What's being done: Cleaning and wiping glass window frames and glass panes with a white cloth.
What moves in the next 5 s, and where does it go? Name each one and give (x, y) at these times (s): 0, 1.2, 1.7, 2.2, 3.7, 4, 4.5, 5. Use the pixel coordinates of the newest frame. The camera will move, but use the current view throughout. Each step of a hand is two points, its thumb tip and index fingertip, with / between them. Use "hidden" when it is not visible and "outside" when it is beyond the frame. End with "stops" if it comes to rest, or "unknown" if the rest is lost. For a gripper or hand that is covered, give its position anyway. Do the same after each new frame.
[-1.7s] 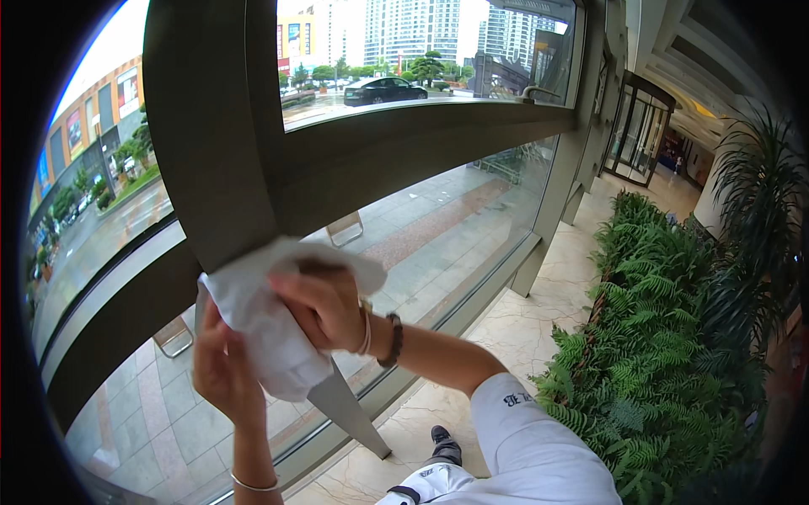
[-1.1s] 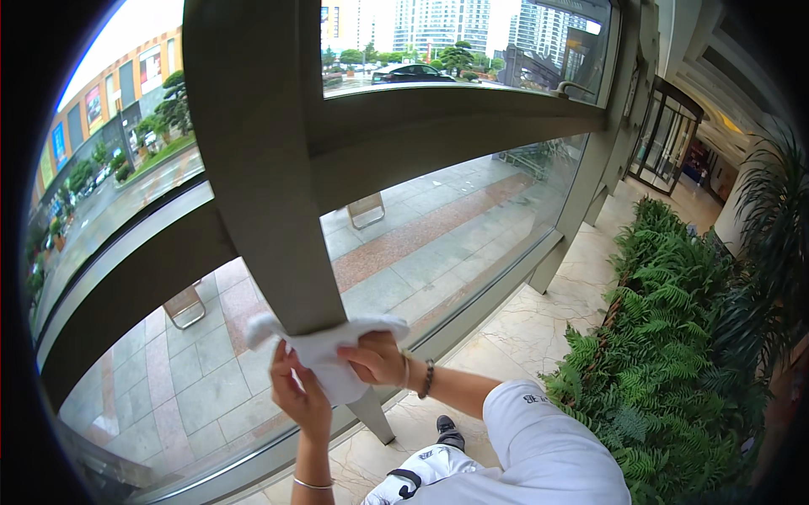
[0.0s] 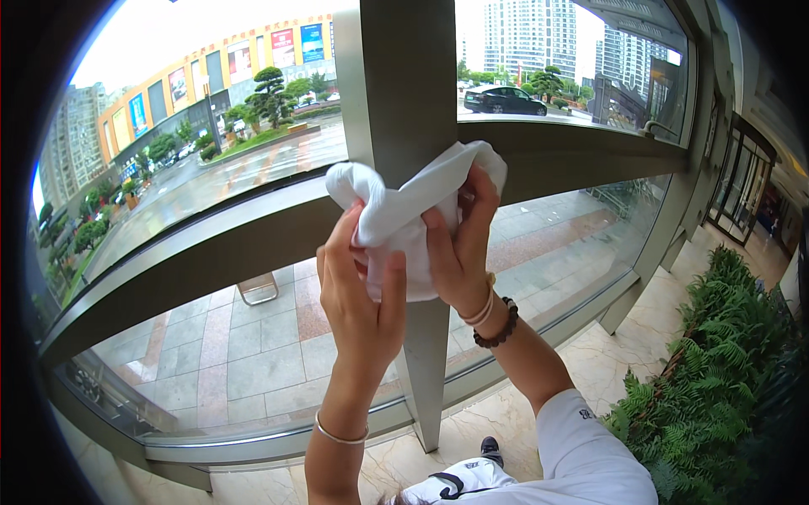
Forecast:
white cloth: (411, 215) (408, 191) (411, 240) (405, 238) (403, 221) (403, 247) (420, 313) (414, 279)
left hand: (390, 253)/(361, 214) (380, 196)/(344, 146) (388, 285)/(357, 252) (367, 251)/(348, 215) (338, 210)/(344, 210) (346, 248)/(348, 248) (369, 311)/(369, 308) (363, 280)/(359, 290)
right hand: (425, 215)/(466, 164) (415, 219)/(454, 160) (434, 271)/(445, 223) (440, 240)/(447, 195) (440, 192)/(445, 186) (435, 218)/(443, 214) (430, 289)/(438, 295) (430, 247)/(431, 252)

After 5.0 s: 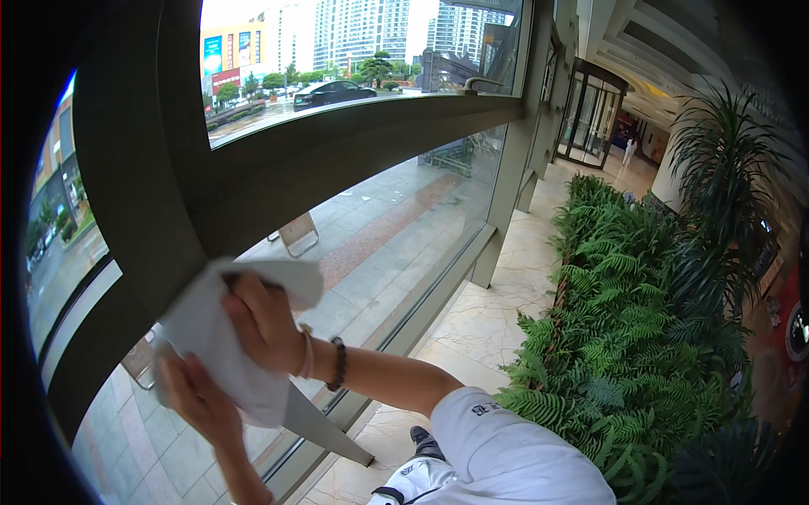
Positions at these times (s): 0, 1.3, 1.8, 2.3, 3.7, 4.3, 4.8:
white cloth: (227, 335) (312, 185) (390, 143) (435, 138) (419, 145) (402, 142) (392, 141)
left hand: (183, 354)/(189, 363) (292, 234)/(254, 210) (433, 145)/(415, 110) (480, 104)/(462, 72) (457, 135)/(448, 100) (402, 170)/(398, 126) (405, 164)/(400, 129)
right hand: (227, 295)/(232, 300) (300, 201)/(303, 161) (411, 146)/(412, 126) (448, 128)/(450, 122) (441, 129)/(444, 119) (432, 124)/(437, 121) (418, 131)/(422, 126)

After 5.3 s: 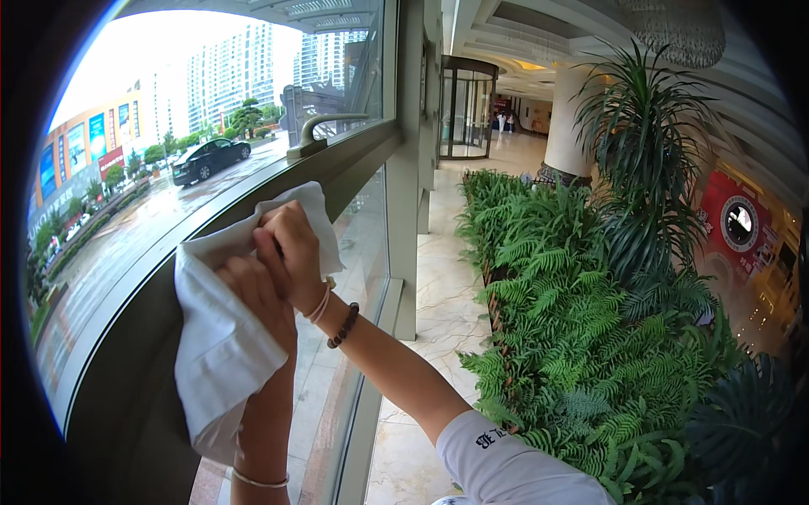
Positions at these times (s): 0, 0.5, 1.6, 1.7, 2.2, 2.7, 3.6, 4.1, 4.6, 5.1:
white cloth: (234, 297) (223, 319) (187, 411) (190, 397) (255, 296) (258, 297) (229, 329) (274, 277) (266, 277) (222, 331)
left hand: (271, 297)/(248, 254) (265, 307)/(241, 263) (202, 397)/(169, 352) (208, 382)/(180, 335) (253, 312)/(237, 266) (264, 310)/(245, 266) (259, 330)/(237, 273) (285, 293)/(272, 240) (287, 289)/(273, 232) (254, 344)/(229, 285)
right hand: (256, 234)/(267, 241) (252, 232)/(267, 242) (212, 293)/(224, 300) (223, 273)/(237, 280) (288, 196)/(296, 211) (281, 198)/(290, 207) (244, 259)/(251, 260) (296, 212)/(297, 216) (287, 216)/(292, 218) (241, 262)/(252, 261)

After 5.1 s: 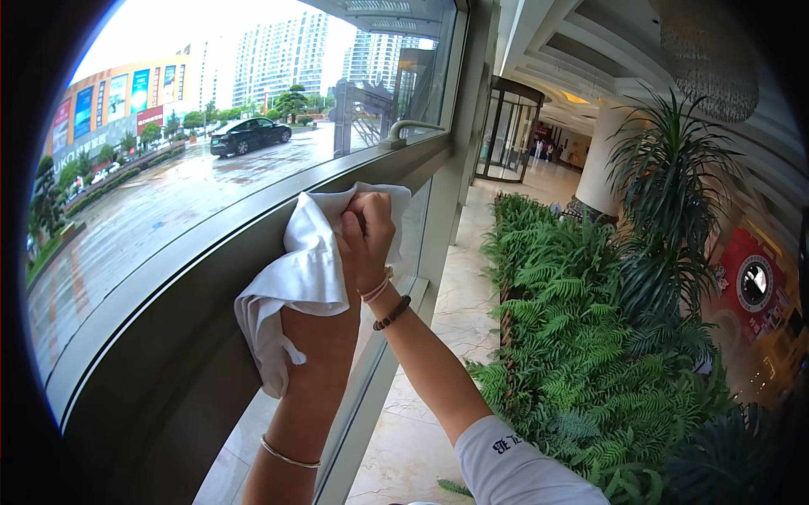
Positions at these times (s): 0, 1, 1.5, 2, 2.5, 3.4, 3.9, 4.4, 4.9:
white cloth: (311, 265) (292, 264) (339, 226) (319, 243) (308, 248) (316, 291) (293, 318) (201, 428) (264, 354)
left hand: (334, 281)/(336, 227) (338, 281)/(320, 221) (373, 247)/(364, 194) (358, 263)/(344, 212) (329, 280)/(328, 219) (364, 233)/(371, 195) (337, 256)/(340, 216) (268, 357)/(244, 301) (317, 351)/(301, 280)
right hand: (342, 214)/(350, 216) (346, 200)/(346, 207) (381, 175)/(382, 186) (368, 186)/(367, 199) (327, 207)/(334, 220) (370, 192)/(369, 195) (352, 196)/(354, 206) (249, 273)/(262, 282) (297, 224)/(318, 240)

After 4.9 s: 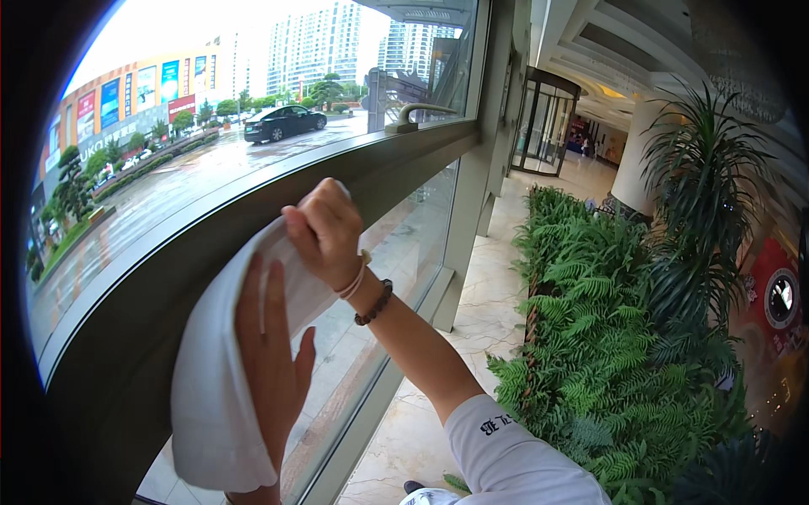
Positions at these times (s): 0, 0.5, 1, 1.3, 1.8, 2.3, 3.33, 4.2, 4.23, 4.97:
white cloth: (240, 335) (323, 235) (195, 338) (116, 448) (147, 396) (302, 239) (154, 392) (270, 275) (277, 270) (294, 260)
left hand: (297, 336)/(275, 264) (354, 264)/(340, 207) (239, 349)/(192, 316) (127, 427)/(91, 420) (146, 397)/(109, 391) (325, 257)/(299, 220) (191, 387)/(137, 365) (322, 268)/(291, 229) (331, 263)/(304, 221) (326, 279)/(297, 225)
right hand: (280, 209)/(303, 225) (386, 153)/(398, 172) (274, 211)/(293, 236) (123, 365)/(153, 376) (195, 278)/(230, 292) (366, 165)/(376, 180) (164, 298)/(189, 312) (339, 182)/(354, 199) (345, 179)/(359, 197) (366, 168)/(378, 189)

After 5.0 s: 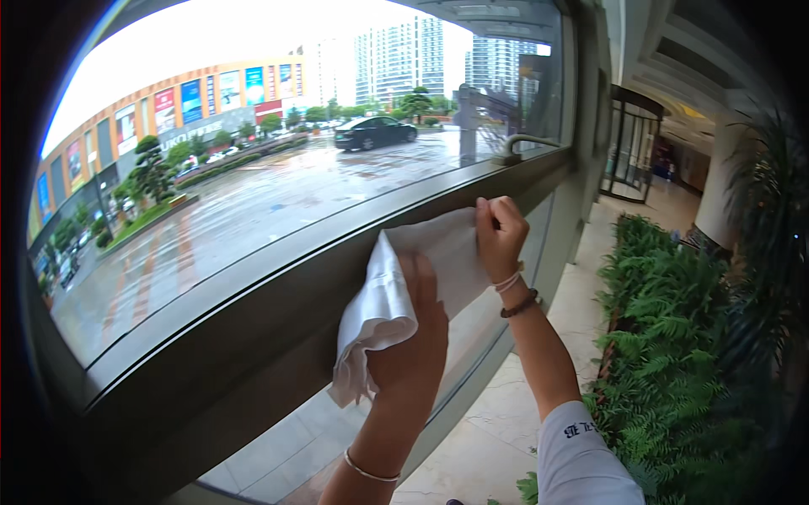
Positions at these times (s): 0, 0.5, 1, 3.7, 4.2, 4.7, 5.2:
white cloth: (404, 284) (253, 393) (278, 371) (371, 313) (343, 329) (262, 388) (238, 420)
left hand: (435, 306)/(414, 253) (294, 422)/(226, 385) (349, 389)/(279, 345) (389, 317)/(363, 283) (352, 340)/(319, 310) (261, 400)/(221, 382) (203, 441)/(162, 425)
right hand: (479, 200)/(489, 222) (288, 333)/(311, 335) (337, 332)/(332, 311) unknown

